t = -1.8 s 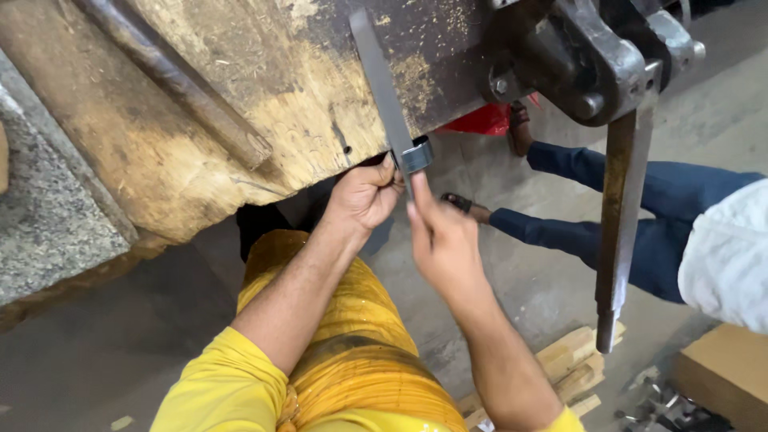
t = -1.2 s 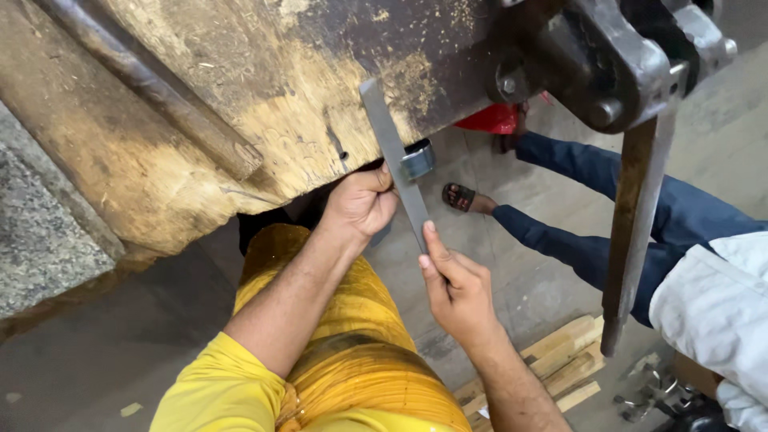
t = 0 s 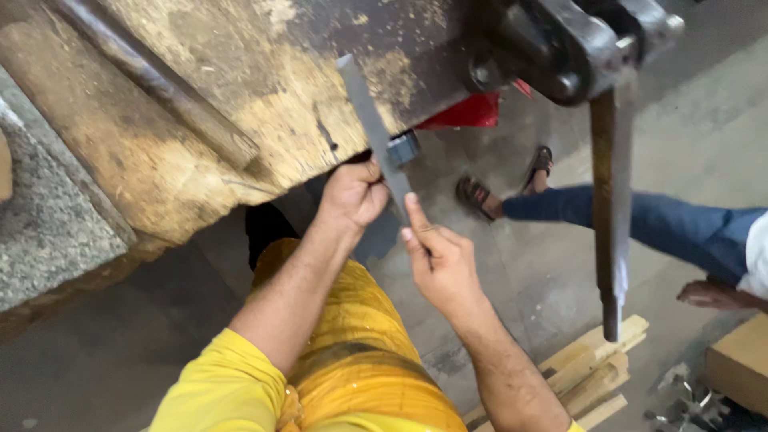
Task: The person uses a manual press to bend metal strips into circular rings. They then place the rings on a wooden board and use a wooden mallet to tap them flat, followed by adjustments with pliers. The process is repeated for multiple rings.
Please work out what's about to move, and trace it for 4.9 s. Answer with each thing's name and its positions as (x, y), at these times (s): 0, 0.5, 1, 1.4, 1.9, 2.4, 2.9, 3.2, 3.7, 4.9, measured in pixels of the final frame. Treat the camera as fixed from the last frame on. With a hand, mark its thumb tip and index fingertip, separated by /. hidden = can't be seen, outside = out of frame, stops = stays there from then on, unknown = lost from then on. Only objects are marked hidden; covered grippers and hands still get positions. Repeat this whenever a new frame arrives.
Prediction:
flat metal file with blue and white handle: (388, 166) (422, 162) (275, 53) (281, 60) stops
small curved metal strip ring: (401, 149) (325, 256) (78, 110) outside outside outside outside outside outside outside
long steel press lever: (612, 210) (612, 210) (612, 210) (612, 210) (667, 270) (648, 254) (636, 244) (622, 246) (621, 241) (612, 260)
left hand: (383, 160)/(389, 141) (304, 266)/(314, 216) (64, 185)/(31, 151) outside outside outside outside outside outside outside
right hand: (404, 240)/(405, 203) (415, 249)/(438, 177) (320, 128)/(330, 62) (607, 210)/(686, 186) (640, 252)/(666, 261) (623, 233)/(638, 238) (603, 221)/(614, 222) (602, 226)/(611, 228) (591, 222)/(604, 220) (581, 228)/(598, 225)

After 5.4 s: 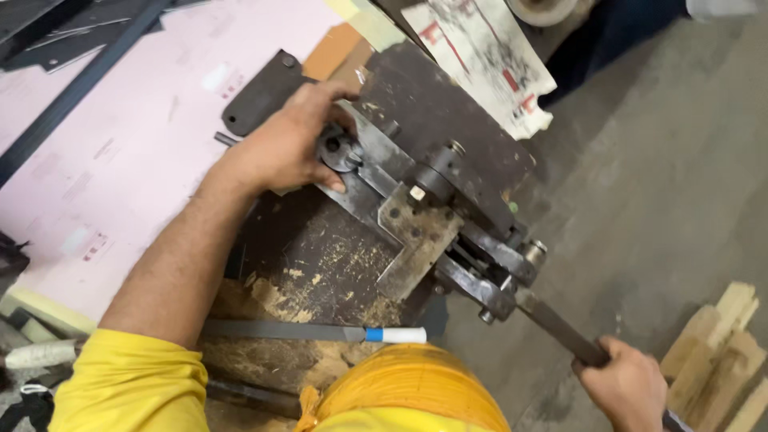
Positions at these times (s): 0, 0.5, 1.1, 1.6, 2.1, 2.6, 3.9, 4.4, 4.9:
long steel press lever: (606, 364) (612, 361) (599, 354) (614, 363) (605, 356) (601, 347) (600, 351) stops
left hand: (339, 184)/(353, 84) (337, 170)/(360, 81) (341, 175)/(346, 88) (340, 177)/(353, 79) (348, 178)/(345, 87) (355, 176)/(332, 89) (351, 179)/(341, 85) (353, 180)/(339, 88) (344, 191)/(358, 91)

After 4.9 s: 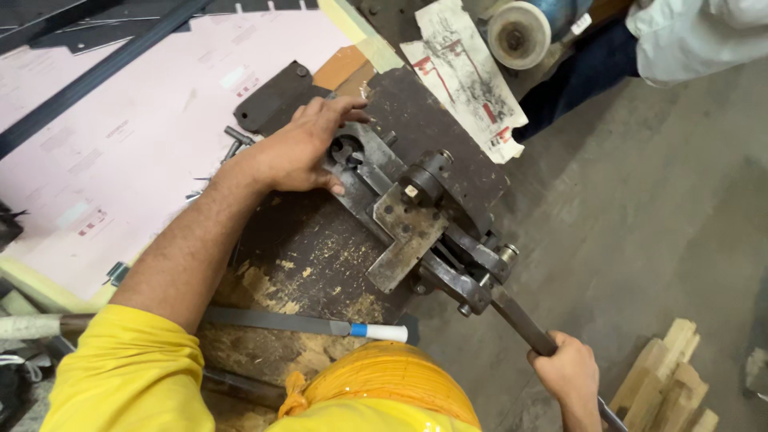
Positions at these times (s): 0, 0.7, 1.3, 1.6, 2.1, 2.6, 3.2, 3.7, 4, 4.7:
long steel press lever: (558, 359) (562, 358) (558, 357) (559, 362) (568, 360) (574, 373) (573, 369) (569, 372) (562, 368) (565, 356)
left hand: (346, 188)/(368, 102) (351, 174)/(348, 104) (350, 187)/(359, 95) (355, 180)/(353, 99) (347, 170)/(350, 102) (355, 177)/(357, 98) (339, 163)/(364, 102) (338, 160)/(378, 107) (339, 169)/(380, 102) (348, 171)/(377, 105)

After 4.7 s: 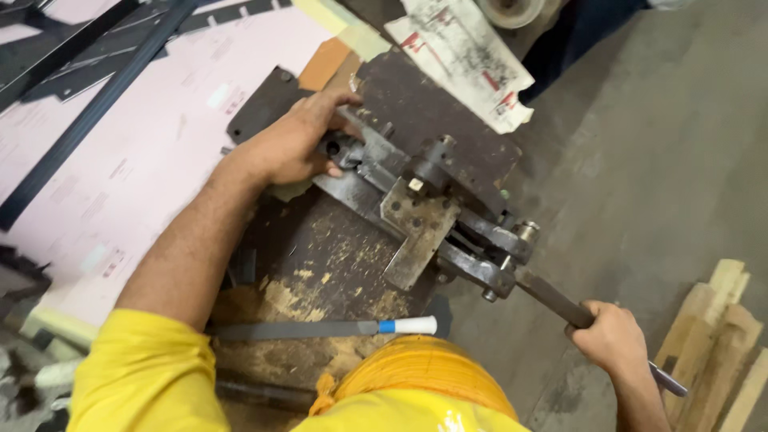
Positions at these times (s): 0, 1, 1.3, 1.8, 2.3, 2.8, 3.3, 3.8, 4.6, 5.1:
long steel press lever: (600, 332) (599, 339) (599, 339) (601, 343) (611, 342) (607, 345) (600, 336) (596, 333) (615, 343) (612, 342)
left hand: (349, 177)/(368, 106) (354, 187)/(346, 101) (351, 178)/(330, 108) (341, 168)/(341, 112) (333, 164)/(360, 116) (339, 171)/(374, 117) (352, 181)/(360, 105) (349, 183)/(367, 96) (346, 174)/(357, 94) (356, 183)/(334, 101)

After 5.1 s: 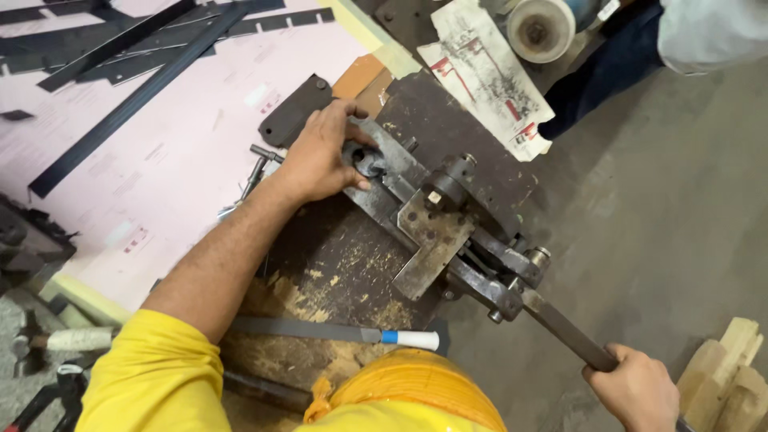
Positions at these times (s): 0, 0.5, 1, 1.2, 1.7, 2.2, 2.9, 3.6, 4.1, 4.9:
small curved metal strip ring: (367, 162) (367, 161) (366, 156) (368, 159) (364, 156) (367, 163) (367, 162) (364, 154) (373, 166) (349, 144)
long steel press lever: (614, 367) (608, 369) (612, 365) (600, 366) (612, 362) (608, 373) (608, 364) (597, 353) (609, 373) (616, 369)
left hand: (373, 184)/(360, 104) (370, 184)/(384, 101) (373, 187)/(363, 101) (370, 194)/(373, 95) (374, 186)/(372, 100) (377, 185)/(384, 100) (375, 187)/(372, 102) (373, 200)/(380, 111) (371, 179)/(368, 122) (360, 173)/(361, 97)
right hand: (580, 359)/(590, 349) (578, 360)/(583, 348) (579, 357)/(586, 344) (569, 352)/(575, 342) (580, 357)/(586, 348) (577, 361)/(584, 354) (577, 354)/(584, 343) (574, 355)/(583, 349) (576, 357)/(584, 346) (583, 362)/(592, 354)

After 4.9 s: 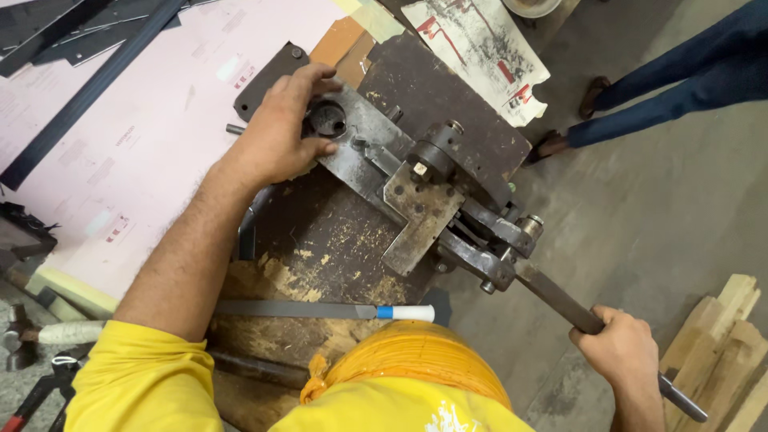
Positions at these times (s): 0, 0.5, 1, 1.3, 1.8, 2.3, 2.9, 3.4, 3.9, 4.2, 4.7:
small curved metal strip ring: (326, 120) (361, 142) hidden hidden hidden hidden hidden hidden hidden hidden hidden
long steel press lever: (610, 340) (613, 338) (625, 344) (632, 345) (637, 348) (638, 345) (633, 351) (642, 345) (639, 352) (638, 351) (605, 338)
left hand: (341, 150)/(336, 68) (352, 127)/(368, 135) (359, 134)/(359, 133) (359, 141)/(360, 141) (371, 145)/(361, 142) (363, 144)/(367, 136) (358, 139)/(369, 132) (364, 149)/(360, 143) (359, 141)/(362, 133) (350, 142)/(361, 139) (347, 134)/(363, 104)
right hand: (577, 334)/(586, 326) (581, 333)/(590, 327) (587, 336)/(597, 327) (597, 341)/(606, 332) (597, 340)/(607, 328) (595, 338)/(607, 324) (591, 338)/(600, 325) (610, 344)/(623, 332) (603, 342)/(613, 328) (601, 343)/(611, 330) (573, 330)/(580, 321)

